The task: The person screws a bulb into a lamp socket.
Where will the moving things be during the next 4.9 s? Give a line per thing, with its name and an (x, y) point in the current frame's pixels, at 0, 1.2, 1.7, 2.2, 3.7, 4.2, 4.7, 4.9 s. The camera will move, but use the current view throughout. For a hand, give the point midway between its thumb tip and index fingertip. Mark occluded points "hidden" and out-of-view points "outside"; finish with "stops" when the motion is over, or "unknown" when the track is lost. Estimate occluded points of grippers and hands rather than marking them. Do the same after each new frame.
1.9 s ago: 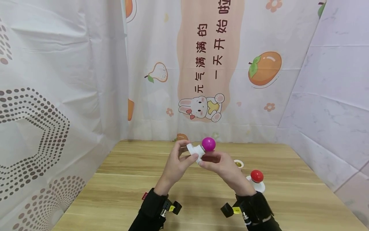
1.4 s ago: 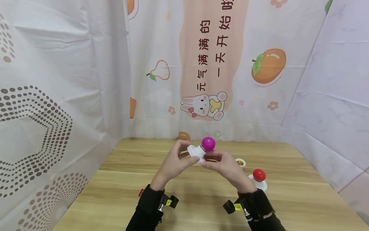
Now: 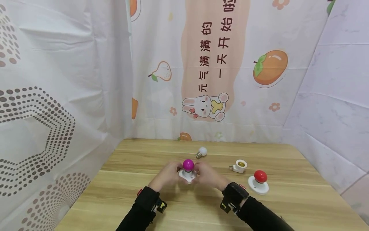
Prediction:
magenta bulb in round white base: (188, 171) (186, 179) (182, 175) (177, 170) (164, 162) (161, 162) stops
white plug-in lamp socket: (240, 167) (240, 167) (240, 167) (240, 167) (240, 167) (240, 167) (234, 165) (232, 165)
left hand: (191, 179) (189, 187) (186, 182) (180, 178) (166, 169) (164, 169) stops
right hand: (194, 181) (195, 189) (195, 183) (203, 177) (242, 166) (242, 167) unknown

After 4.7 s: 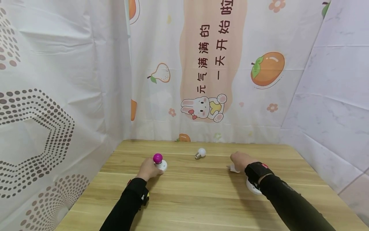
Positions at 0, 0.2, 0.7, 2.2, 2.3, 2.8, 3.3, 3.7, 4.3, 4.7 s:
white plug-in lamp socket: (232, 166) (230, 165) (222, 159) (199, 165) (199, 166) (199, 166) (197, 169) (195, 168) (189, 162) (188, 161)
left hand: (162, 170) (161, 171) (156, 173) (202, 167) (202, 168) (203, 168) (205, 174) (203, 172) (196, 166) (195, 165)

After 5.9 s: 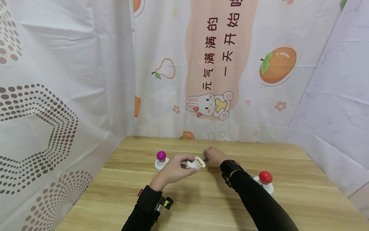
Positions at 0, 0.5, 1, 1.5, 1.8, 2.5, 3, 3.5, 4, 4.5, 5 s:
white plug-in lamp socket: (195, 164) (197, 165) (197, 165) (197, 166) (198, 165) (199, 166) (199, 167) stops
white light bulb: (206, 157) (209, 158) (209, 159) (212, 158) (214, 157) (217, 158) (214, 162) stops
left hand: (201, 166) (202, 168) (202, 169) (202, 169) (202, 169) (204, 170) (206, 171) stops
right hand: (209, 160) (211, 161) (210, 161) (214, 157) (216, 156) (219, 159) (216, 163) stops

